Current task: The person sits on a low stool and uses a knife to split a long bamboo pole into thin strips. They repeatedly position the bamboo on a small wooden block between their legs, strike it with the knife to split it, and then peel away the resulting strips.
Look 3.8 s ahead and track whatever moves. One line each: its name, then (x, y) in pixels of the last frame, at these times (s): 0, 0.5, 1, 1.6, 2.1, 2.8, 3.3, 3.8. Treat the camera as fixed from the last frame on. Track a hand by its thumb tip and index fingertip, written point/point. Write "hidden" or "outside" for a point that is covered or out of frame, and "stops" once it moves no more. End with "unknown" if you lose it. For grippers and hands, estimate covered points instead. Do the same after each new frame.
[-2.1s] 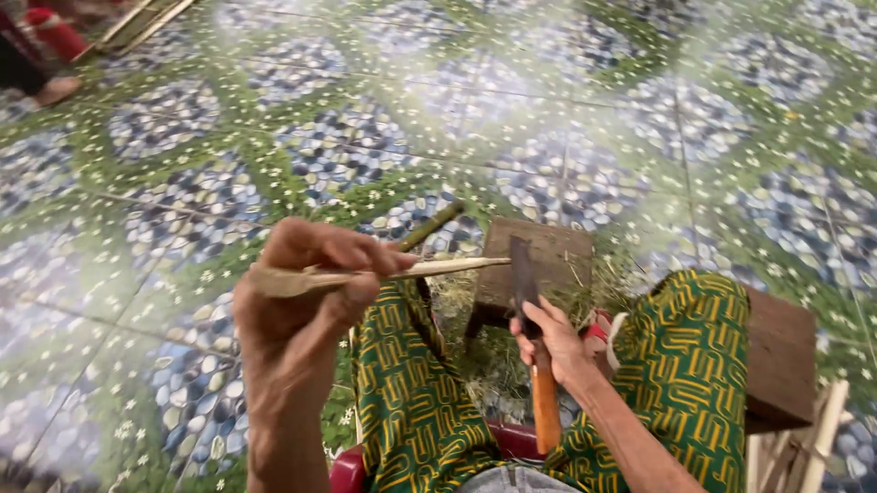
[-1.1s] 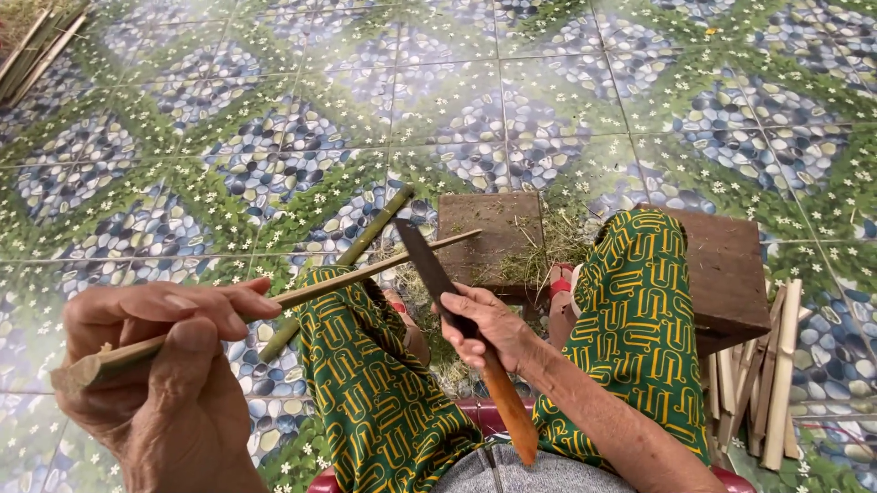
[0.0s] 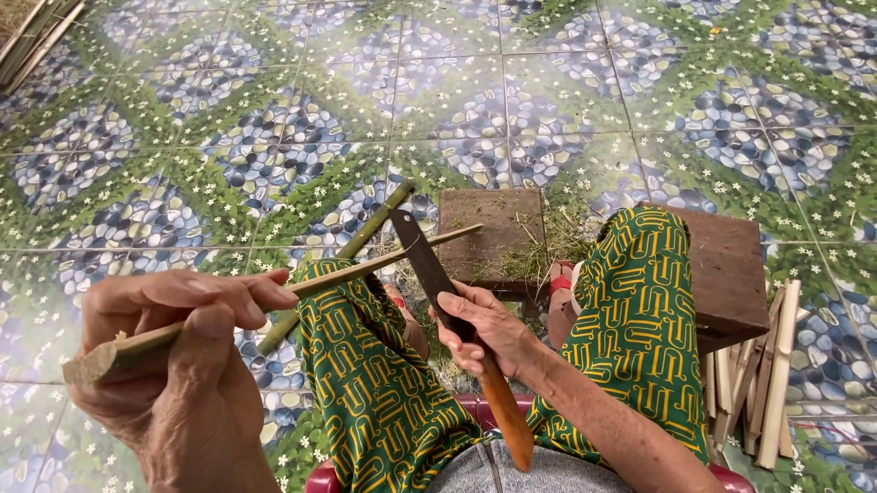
knife with orange wooden handle: (465, 334) (468, 341) (479, 327) (474, 308) (471, 290) (469, 297) (492, 312) (494, 311)
long green bamboo strip: (304, 288) (310, 293) (304, 280) (302, 278) (327, 283) (322, 289) (308, 271) (300, 272)
left hand: (212, 312)/(191, 306) (220, 319)/(202, 309) (180, 297)/(171, 296) (176, 292)/(165, 285) (232, 314)/(209, 307) (233, 320)/(215, 303) (241, 306)/(151, 243) (188, 290)/(122, 255)
right hand: (442, 304)/(434, 317) (441, 308)/(437, 323) (457, 289)/(451, 301) (454, 289)/(450, 297) (462, 290)/(453, 260) (458, 293)/(445, 271) (470, 295)/(463, 282) (475, 292)/(469, 279)

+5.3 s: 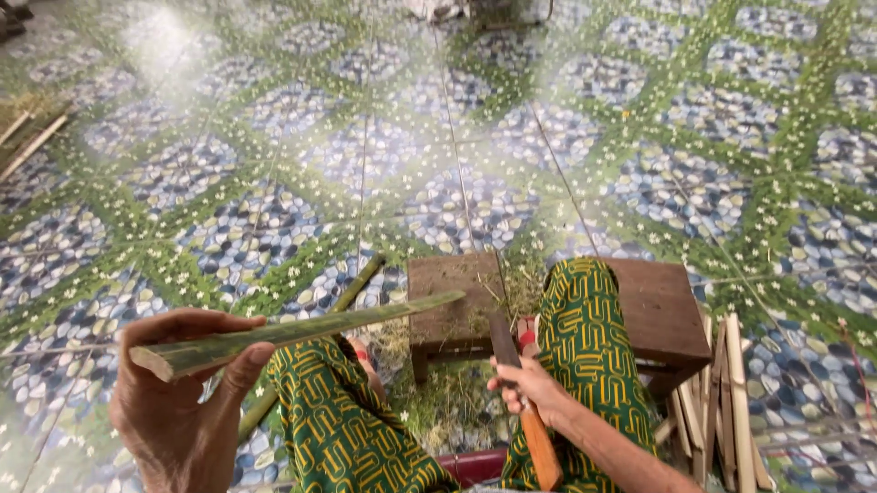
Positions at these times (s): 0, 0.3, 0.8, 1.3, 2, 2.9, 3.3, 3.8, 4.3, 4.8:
knife with orange wooden handle: (519, 397) (509, 390) (511, 381) (507, 375) (506, 374) (503, 384) (503, 382) stops
left hand: (268, 343)/(214, 321) (280, 345)/(231, 319) (290, 345)/(242, 314) (295, 345)/(251, 315) (286, 340)/(245, 310) (276, 342)/(242, 320) (283, 346)/(248, 322) (282, 347)/(248, 324) (279, 347)/(242, 323) (282, 347)/(250, 328)

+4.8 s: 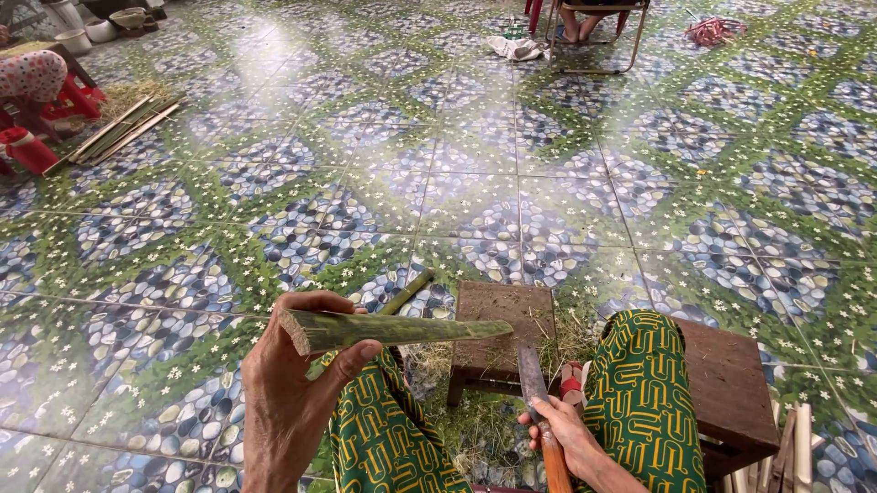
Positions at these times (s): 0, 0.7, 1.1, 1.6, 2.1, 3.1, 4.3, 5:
knife with orange wooden handle: (541, 418) (546, 412) (508, 368) (516, 366) (495, 378) (495, 345) (717, 273) (519, 366)
long green bamboo strip: (403, 330) (392, 323) (403, 317) (413, 311) (416, 319) (386, 330) (531, 227) (360, 310)
left hand: (373, 341)/(350, 318) (356, 334)/(323, 290) (343, 315)/(328, 295) (346, 316)/(328, 300) (354, 336)/(344, 311) (400, 332)/(402, 303) (446, 354)/(438, 294) (234, 326)/(247, 302)
right hand: (534, 399)/(530, 404) (538, 386)/(531, 389) (499, 338)/(498, 346) (506, 338)/(500, 346) (486, 352)/(478, 365) (499, 343)/(491, 364) (766, 228)/(759, 240) (515, 330)/(498, 330)

